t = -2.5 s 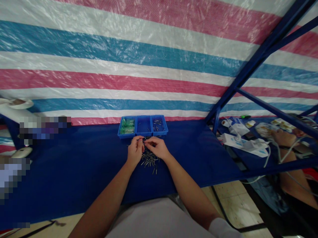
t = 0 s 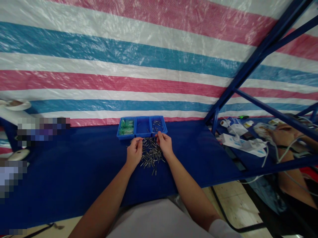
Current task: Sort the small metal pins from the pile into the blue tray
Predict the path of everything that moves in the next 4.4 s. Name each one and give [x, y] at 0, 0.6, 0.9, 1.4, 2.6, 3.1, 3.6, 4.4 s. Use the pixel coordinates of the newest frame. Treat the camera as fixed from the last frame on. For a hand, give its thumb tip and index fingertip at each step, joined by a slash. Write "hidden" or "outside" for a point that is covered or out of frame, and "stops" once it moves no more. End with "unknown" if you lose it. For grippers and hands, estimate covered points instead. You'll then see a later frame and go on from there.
small metal pin: hidden hidden hidden [145, 146] [147, 140] stops
right hand: [159, 130]/[155, 136] [147, 147]/[146, 145] [148, 148]/[145, 146] [147, 149]/[144, 148] [149, 140]/[149, 142] stops

